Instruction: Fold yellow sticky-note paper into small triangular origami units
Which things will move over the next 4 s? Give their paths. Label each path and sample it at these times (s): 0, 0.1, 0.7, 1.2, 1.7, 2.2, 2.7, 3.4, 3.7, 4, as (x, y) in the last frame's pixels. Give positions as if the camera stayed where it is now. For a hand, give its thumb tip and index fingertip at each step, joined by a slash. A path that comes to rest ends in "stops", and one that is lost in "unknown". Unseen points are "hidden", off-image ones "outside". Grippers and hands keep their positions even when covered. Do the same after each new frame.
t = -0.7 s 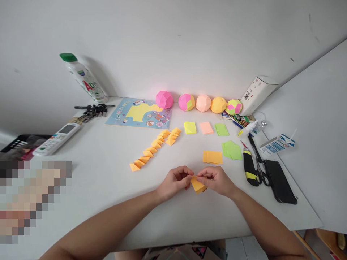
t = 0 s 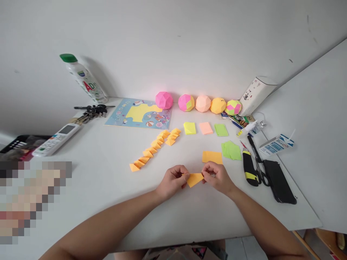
left hand: (190, 174)/(185, 179) (190, 174)/(186, 178) (193, 177)/(189, 181) (185, 165)/(185, 172) (191, 173)/(188, 167) (190, 174)/(188, 171) (192, 178)/(195, 166) (194, 179)/(199, 175) (195, 182)/(197, 183) (195, 182)/(196, 187)
right hand: (203, 174)/(205, 176) (203, 172)/(203, 174) (197, 180)/(197, 184) (200, 173)/(200, 177) (200, 171)/(197, 170) (198, 177)/(195, 172) (198, 176)/(195, 172) (198, 179)/(194, 173) (198, 179)/(195, 174) (198, 179)/(197, 174)

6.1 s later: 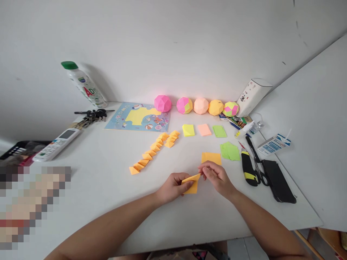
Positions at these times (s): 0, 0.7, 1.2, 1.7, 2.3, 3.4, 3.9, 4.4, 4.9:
left hand: (194, 182)/(192, 188) (194, 180)/(194, 182) (193, 179)/(190, 184) (193, 180)/(189, 183) (192, 176)/(189, 183) (192, 179)/(189, 186) (194, 180)/(190, 186) (194, 182)/(191, 187) (189, 174)/(187, 181)
right hand: (204, 170)/(198, 170) (197, 180)/(193, 177) (197, 179)/(194, 180) (197, 179)/(195, 183) (197, 178)/(196, 182) (195, 180)/(194, 184) (196, 182)/(196, 185) (196, 182)/(196, 185) (203, 171)/(202, 174)

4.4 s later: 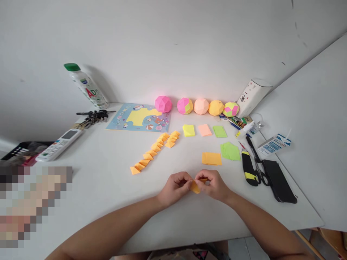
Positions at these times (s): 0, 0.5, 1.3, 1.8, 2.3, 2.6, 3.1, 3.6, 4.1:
orange-yellow sticky-note paper: (195, 187) (195, 180) (195, 181) (195, 181) (195, 179) (195, 180) (195, 182) (196, 183) (193, 178)
left hand: (194, 182)/(191, 187) (190, 174)/(188, 181) (188, 174)/(187, 179) (188, 171)/(193, 179) (195, 180)/(197, 172) (193, 177)/(194, 170) (193, 178)/(195, 174) (192, 178)/(195, 179) (193, 180)/(194, 173)
right hand: (197, 182)/(197, 184) (203, 170)/(203, 173) (203, 168)/(204, 178) (199, 174)/(198, 170) (198, 177)/(195, 171) (199, 176)/(196, 168) (199, 176)/(195, 172) (198, 176)/(195, 174) (199, 175)/(195, 167)

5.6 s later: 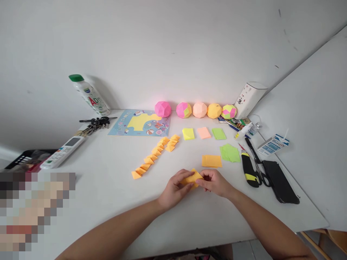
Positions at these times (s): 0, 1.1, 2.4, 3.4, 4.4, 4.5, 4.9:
left hand: (191, 183)/(196, 174) (194, 181)/(199, 182) (193, 184)/(201, 180) (192, 183)/(197, 184) (193, 181)/(195, 185) (192, 180)/(192, 186) (193, 180)/(195, 183)
right hand: (196, 181)/(201, 184) (197, 180)/(203, 181) (198, 180)/(200, 179) (202, 173)/(198, 176) (202, 174)/(202, 177) (201, 175)/(202, 177) (197, 181)/(193, 179)

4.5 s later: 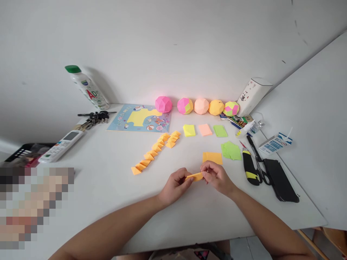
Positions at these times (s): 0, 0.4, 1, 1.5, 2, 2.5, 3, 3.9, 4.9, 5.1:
orange-yellow sticky-note paper: (196, 176) (197, 177) (195, 182) (196, 182) (196, 182) (195, 182) (196, 183) (194, 182) (197, 186) (195, 182)
right hand: (202, 173)/(203, 175) (198, 178)/(194, 176) (198, 178)/(193, 177) (198, 177)/(194, 177) (198, 177)/(193, 176) (198, 178)/(195, 180) (198, 177)/(196, 180) (199, 174)/(198, 179) (199, 181)/(200, 186) (205, 174)/(207, 177)

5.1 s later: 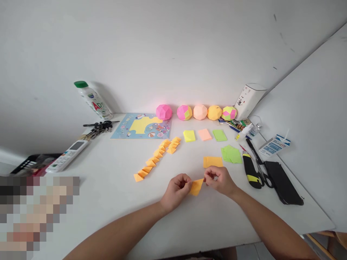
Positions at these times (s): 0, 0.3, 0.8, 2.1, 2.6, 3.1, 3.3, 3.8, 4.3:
left hand: (194, 181)/(189, 186) (194, 180)/(190, 186) (193, 181)/(191, 182) (196, 185)/(196, 178) (195, 189)/(198, 177) (195, 187)/(198, 175) (195, 186)/(199, 181) (196, 186)/(200, 185) (196, 187)/(197, 194)
right hand: (206, 178)/(208, 181) (201, 180)/(201, 182) (204, 176)/(206, 180) (198, 181)/(200, 186) (199, 181)/(203, 185) (199, 182)/(202, 183) stops

